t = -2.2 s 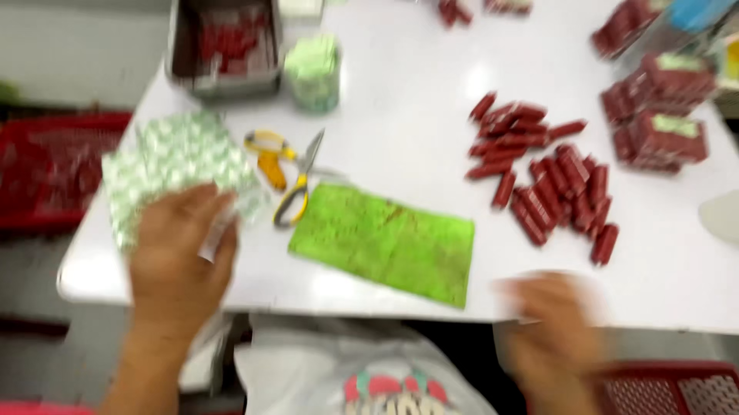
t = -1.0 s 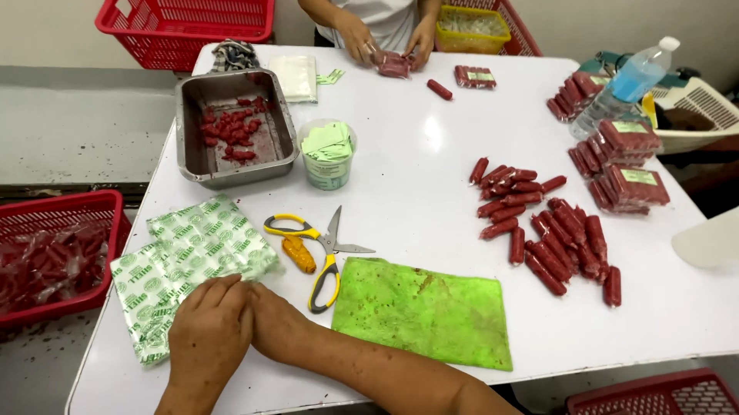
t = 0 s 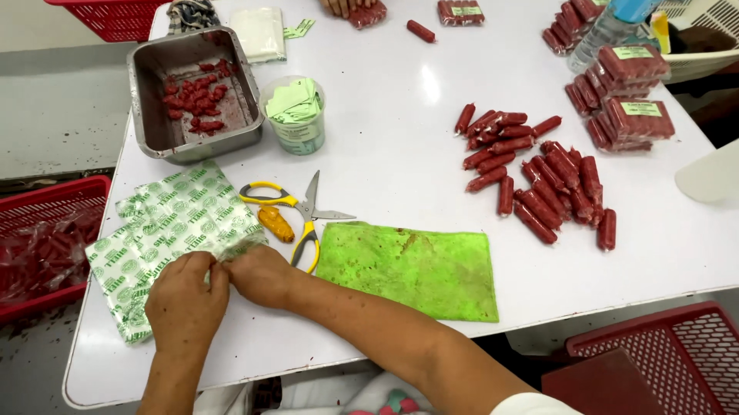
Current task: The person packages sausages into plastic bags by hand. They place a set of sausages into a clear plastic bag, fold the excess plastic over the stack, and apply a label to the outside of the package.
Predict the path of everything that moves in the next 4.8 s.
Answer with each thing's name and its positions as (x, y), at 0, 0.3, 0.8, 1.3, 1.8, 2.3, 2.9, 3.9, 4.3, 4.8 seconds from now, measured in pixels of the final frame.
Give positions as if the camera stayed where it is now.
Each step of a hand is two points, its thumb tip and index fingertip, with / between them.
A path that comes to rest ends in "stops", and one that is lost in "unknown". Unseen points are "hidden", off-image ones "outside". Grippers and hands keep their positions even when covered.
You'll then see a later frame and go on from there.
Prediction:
clear plastic bag: hidden (294, 279) (452, 271) (424, 260) stops
small yellow-orange tool: (275, 222) (275, 222) (275, 222) (275, 222) (275, 222) (275, 222) (275, 222) (430, 291) (415, 293) (288, 195)
red sausage: hidden hidden hidden hidden hidden (543, 153) (549, 230) (457, 250) (445, 261) (410, 257)
pile of red sausages: (533, 171) (533, 171) (533, 171) (533, 171) (531, 169) (513, 164) stops
left hand: (212, 267)/(211, 267) (289, 322)/(289, 278) (436, 270)/(425, 298) (394, 287)/(378, 272) (369, 292)/(359, 271) (366, 293)/(359, 275) (296, 246)/(295, 231) (457, 289)/(438, 262) (444, 299)/(423, 269) (354, 226)/(340, 205)
right hand: (228, 276)/(224, 275) (323, 260)/(303, 252) (478, 262)/(479, 226) (463, 301)/(462, 258) (597, 170)/(593, 157) (546, 169)/(559, 145) (556, 231)/(541, 208) (472, 244)/(454, 222) (467, 256)/(449, 235) (415, 273)/(425, 209)

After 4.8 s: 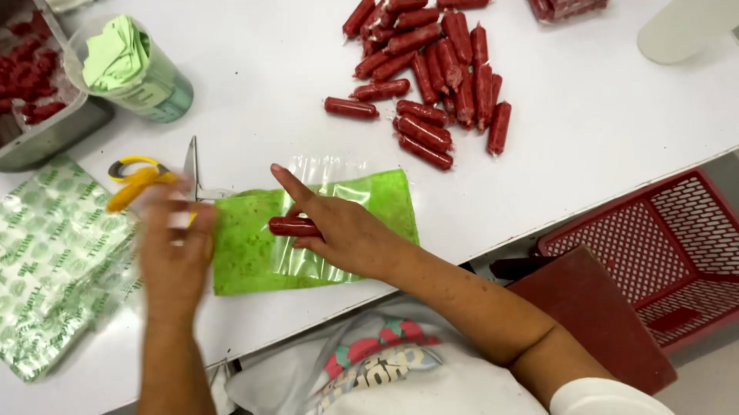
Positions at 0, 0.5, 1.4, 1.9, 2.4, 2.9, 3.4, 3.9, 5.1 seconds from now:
small yellow-orange tool: (135, 188) (159, 213) stops
red sausage: (297, 227) (274, 161) (274, 149) (274, 149) (274, 149) (274, 149) (274, 149) (274, 149) (256, 299)
red sausage: (381, 90) (367, 95) (247, 126) (260, 141) (249, 151) (249, 151) (249, 151) (249, 151) (232, 294)
red sausage: hidden hidden (457, 88) (483, 100) (388, 195) (262, 125) (259, 147) (259, 147) (222, 280)
red sausage: hidden hidden (482, 103) (482, 103) (482, 103) (482, 103) (481, 109) (387, 203) (231, 270)
left hand: (209, 212)/(183, 190) (266, 176)/(258, 159) (262, 145)/(239, 111) (271, 155)/(263, 133) (400, 202)/(369, 164) (271, 152)/(269, 134) (331, 175)/(336, 158) (374, 194)/(398, 186) (218, 300)/(243, 247)
right hand: (294, 250)/(280, 173) (381, 104)/(363, 92) (374, 191)/(376, 151) (478, 77)/(490, 67) (396, 208)/(389, 161) (449, 225)/(431, 213) (476, 106)/(489, 89) (400, 212)/(378, 193) (315, 269)/(315, 266)

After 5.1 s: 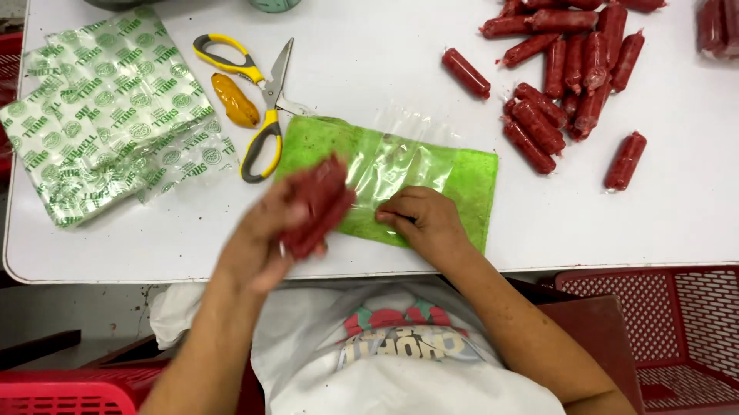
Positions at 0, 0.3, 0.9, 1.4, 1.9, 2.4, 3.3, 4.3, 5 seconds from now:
clear plastic bag: (401, 161) (401, 156) (423, 159) (466, 180) (461, 176) (456, 181) (410, 181) (407, 185) (393, 198)
red sausage: (324, 224) (382, 261) (385, 277) (403, 244) hidden hidden (435, 192) (428, 208) (433, 206)
red sausage: (312, 210) (369, 250) (371, 270) (383, 240) hidden hidden (423, 185) (416, 199) (416, 198)
red sausage: (309, 191) (360, 241) (361, 259) (373, 235) hidden hidden (420, 171) (407, 170) (407, 172)
red sausage: (323, 184) (376, 234) (378, 251) (376, 242) (379, 233) (400, 228) (404, 158) (393, 157) (387, 159)
red sausage: (626, 61) (626, 61) (626, 61) (626, 61) (626, 61) (626, 61) (626, 61) (626, 61) (647, 84)
left hand: (305, 211)/(331, 166) (357, 266)/(375, 208) (363, 294)/(385, 216) (401, 274)/(386, 209) (404, 245)/(391, 207) (411, 250)/(412, 192) (419, 215)/(412, 188) (383, 238)/(408, 191) (351, 240)/(364, 202)
right hand: (379, 216)/(379, 214) (394, 216)/(387, 202) (411, 230)/(382, 205) (427, 245)/(390, 200) (408, 241)/(378, 204) (412, 240)/(387, 196) (443, 162)/(439, 150) (434, 178)/(427, 159) (638, 80)/(654, 61)

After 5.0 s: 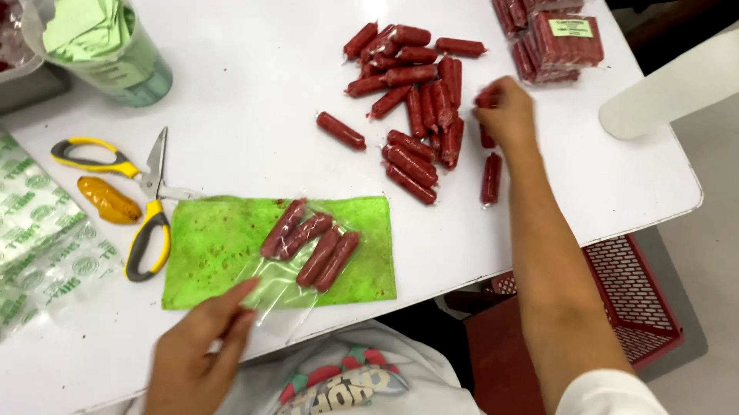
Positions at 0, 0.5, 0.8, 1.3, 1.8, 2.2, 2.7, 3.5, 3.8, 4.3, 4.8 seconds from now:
clear plastic bag: (294, 265) (294, 265) (294, 265) (307, 250) (317, 237) (315, 224) (306, 249) (342, 249) (325, 265) (312, 266) (308, 265)
red sausage: (337, 261) (337, 261) (337, 261) (340, 249) (352, 215) (350, 204) (335, 217) (362, 242) (364, 265) (335, 294) (336, 292)
red sausage: (319, 256) (319, 256) (319, 256) (324, 245) (337, 216) (335, 205) (321, 223) (348, 237) (354, 253) (327, 277) (327, 278)
red sausage: (304, 235) (304, 235) (304, 235) (301, 224) (305, 211) (304, 207) (292, 231) (320, 222) (326, 236) (316, 249) (321, 243)
red sausage: (283, 227) (283, 227) (283, 227) (282, 218) (286, 214) (285, 210) (274, 238) (303, 214) (313, 227) (312, 230) (324, 224)
red sausage: (487, 115) (288, 360) (228, 340) (300, 253) (319, 214) (318, 208) (305, 231) (334, 228) (340, 247) (321, 265) (321, 262)
left hand: (248, 323)/(253, 282) (277, 380)/(279, 347) (227, 360)/(215, 335) (279, 299)/(279, 283) (313, 292)/(303, 290) (295, 275)/(282, 273) (296, 303)/(291, 275) (335, 263)/(330, 252) (264, 298)/(256, 277) (281, 280)/(253, 236) (284, 262)/(235, 218)
right hand: (479, 114)/(485, 98) (377, 334)/(374, 251) (346, 247)/(327, 201) (353, 187)/(323, 155) (354, 200)/(325, 157) (309, 263)/(279, 236) (329, 269)/(318, 252) (335, 325)/(336, 313) (354, 249)/(355, 218) (330, 281)/(313, 243) (321, 312)/(302, 252)

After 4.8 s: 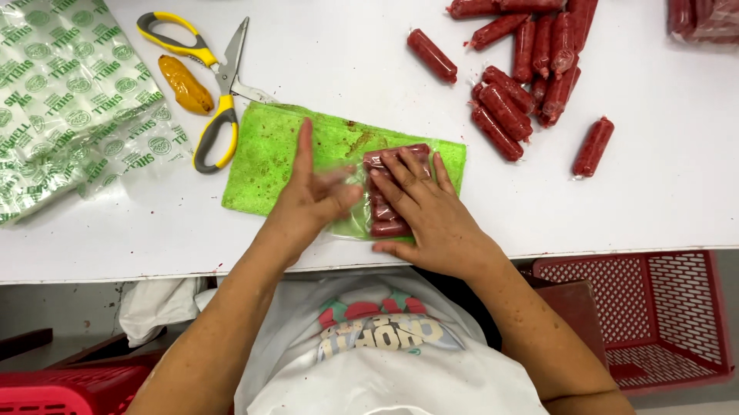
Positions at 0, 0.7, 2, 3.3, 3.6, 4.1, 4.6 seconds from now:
clear plastic bag: (372, 194) (345, 181) (359, 187) (384, 184) (408, 192) (440, 176) (424, 217)
light green paper label: hidden hidden (306, 178) (410, 189) (416, 191) (426, 194) hidden
left hand: (354, 182)/(309, 126) outside (297, 170)/(297, 169) (320, 209)/(310, 197) (379, 248)/(343, 132) (390, 185)/(399, 170) (400, 238)/(389, 173)
right hand: (375, 244)/(368, 178) (353, 229)/(359, 157) (385, 243)/(400, 140) (368, 122)/(367, 136) (461, 144)/(430, 156) (459, 228)/(456, 136) (443, 212)/(442, 198)

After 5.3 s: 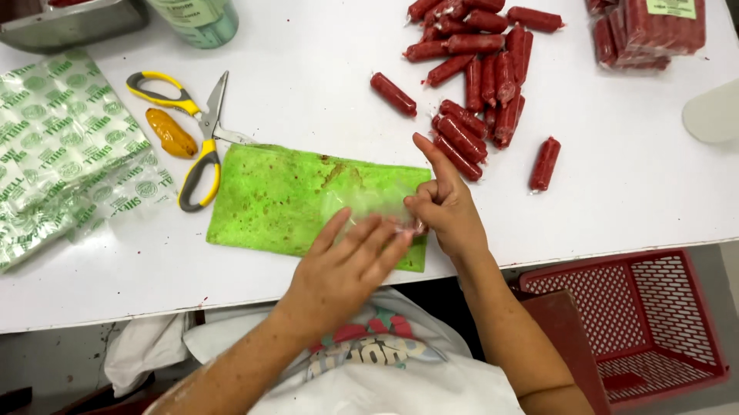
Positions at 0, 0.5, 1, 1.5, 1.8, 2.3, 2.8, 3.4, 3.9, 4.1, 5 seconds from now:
clear plastic bag: (381, 213) (370, 209) (715, 8) (686, 1) outside hidden hidden hidden hidden hidden hidden
small yellow-orange tool: (171, 133) (171, 133) (171, 133) (171, 133) (171, 133) (171, 133) (207, 176) (274, 256) (313, 270) (309, 266) (303, 273)
red sausage: hidden (524, 58) (524, 58) (524, 58) (524, 58) (500, 35) (403, 188) (386, 182) (380, 195) (375, 198) (349, 239)
light green paper label: hidden hidden (712, 3) outside outside hidden hidden hidden hidden hidden hidden
left hand: (385, 257)/(397, 232) (351, 229)/(349, 200) (327, 264)/(307, 236) (315, 262)/(316, 239) (320, 252)/(325, 227) (189, 199)/(178, 176) (187, 127)/(154, 114) (268, 258)/(258, 228) (299, 277)/(299, 262) (296, 276)/(295, 262) (271, 282)/(285, 256)
right hand: (404, 203)/(421, 141) (375, 232)/(405, 151) outside outside outside (477, 51)/(477, 35) (396, 182)/(400, 158) (391, 178)/(381, 157) (382, 194)/(377, 167) (373, 202)/(374, 169) (330, 253)/(330, 221)

